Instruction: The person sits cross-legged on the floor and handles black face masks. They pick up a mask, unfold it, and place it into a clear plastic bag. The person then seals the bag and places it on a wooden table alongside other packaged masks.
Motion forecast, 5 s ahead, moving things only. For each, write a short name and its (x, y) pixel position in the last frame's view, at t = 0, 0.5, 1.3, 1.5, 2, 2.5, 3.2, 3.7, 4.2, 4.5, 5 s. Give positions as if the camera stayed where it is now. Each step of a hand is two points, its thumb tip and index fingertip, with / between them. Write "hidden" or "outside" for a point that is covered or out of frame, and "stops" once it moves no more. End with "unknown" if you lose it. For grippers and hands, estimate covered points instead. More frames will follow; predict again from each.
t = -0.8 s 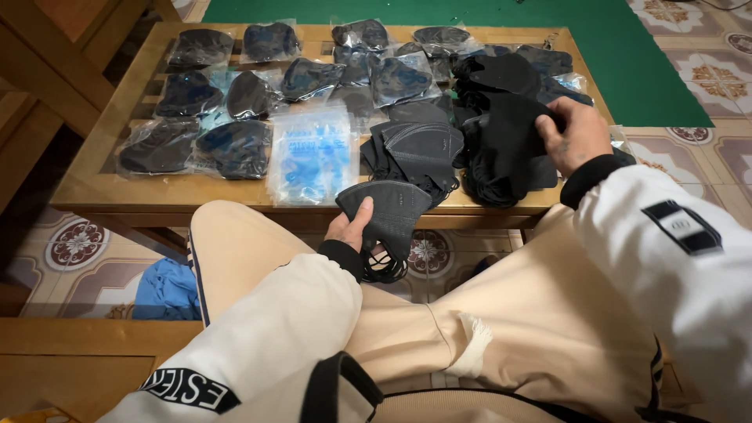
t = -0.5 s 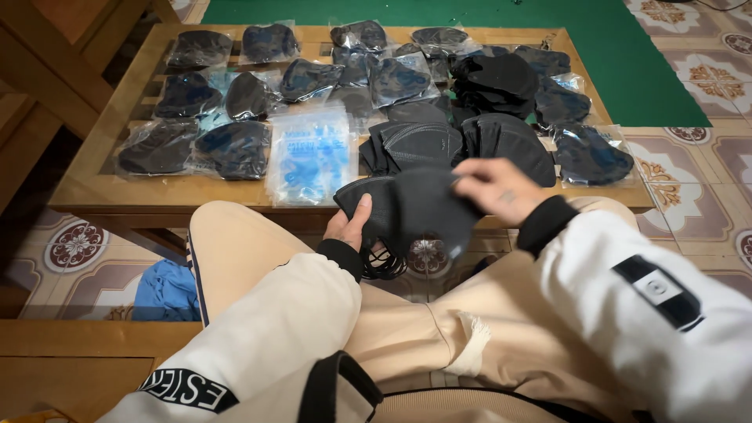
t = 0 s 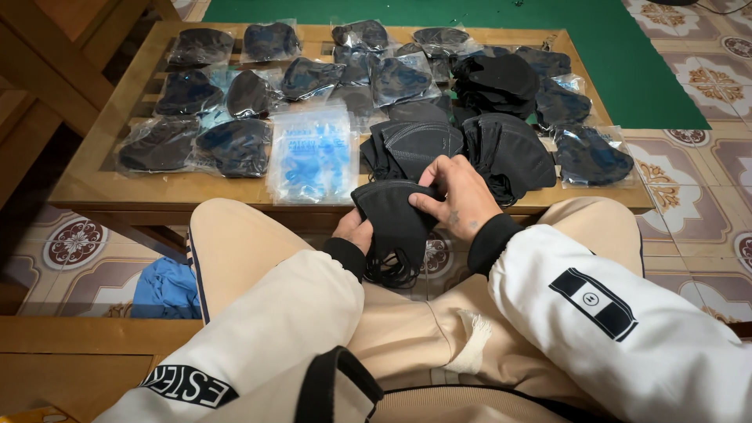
stack of black face masks: (394, 228) (400, 227) (413, 227) (420, 213) (445, 194) (462, 201) (460, 203) (460, 203) (458, 200) (463, 176) (484, 132)
clear plastic bag: (311, 153) (311, 153) (311, 153) (311, 153) (311, 153) (311, 153) (319, 144) (319, 152) (319, 154) (333, 155) (388, 178)
left hand: (377, 198)/(371, 199) (390, 183)/(374, 202) (396, 195)/(392, 186) (393, 199)/(387, 191) (374, 189)/(363, 177) (313, 164)/(288, 155) (290, 154)/(280, 145) (306, 133)/(294, 124) (311, 119)/(310, 115) (347, 130)/(334, 125) (400, 173)/(395, 160)
right hand: (414, 200)/(427, 187) (419, 196)/(424, 194) (429, 192)/(430, 199) (427, 176)/(427, 182) (448, 189)/(450, 186) (465, 197)/(464, 198) (464, 200)/(464, 202) (462, 200)/(462, 200) (461, 197)/(459, 195) (469, 178)/(468, 172) (489, 132)/(487, 124)

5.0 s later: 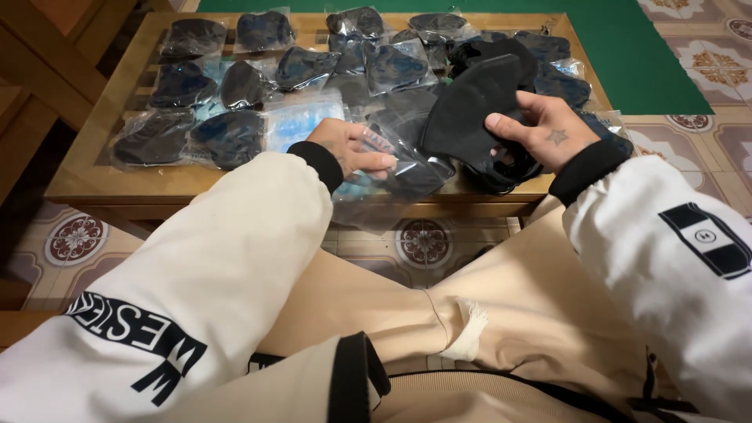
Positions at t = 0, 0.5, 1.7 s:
stack of black face masks: (479, 121) (456, 151) (425, 169)
clear plastic bag: (382, 170) (405, 175) (416, 167)
left hand: (395, 165)/(390, 152) (415, 168)/(404, 147) (378, 146)/(365, 124)
right hand: (484, 122)/(483, 114) (449, 159)/(460, 154) (454, 166)/(468, 175)

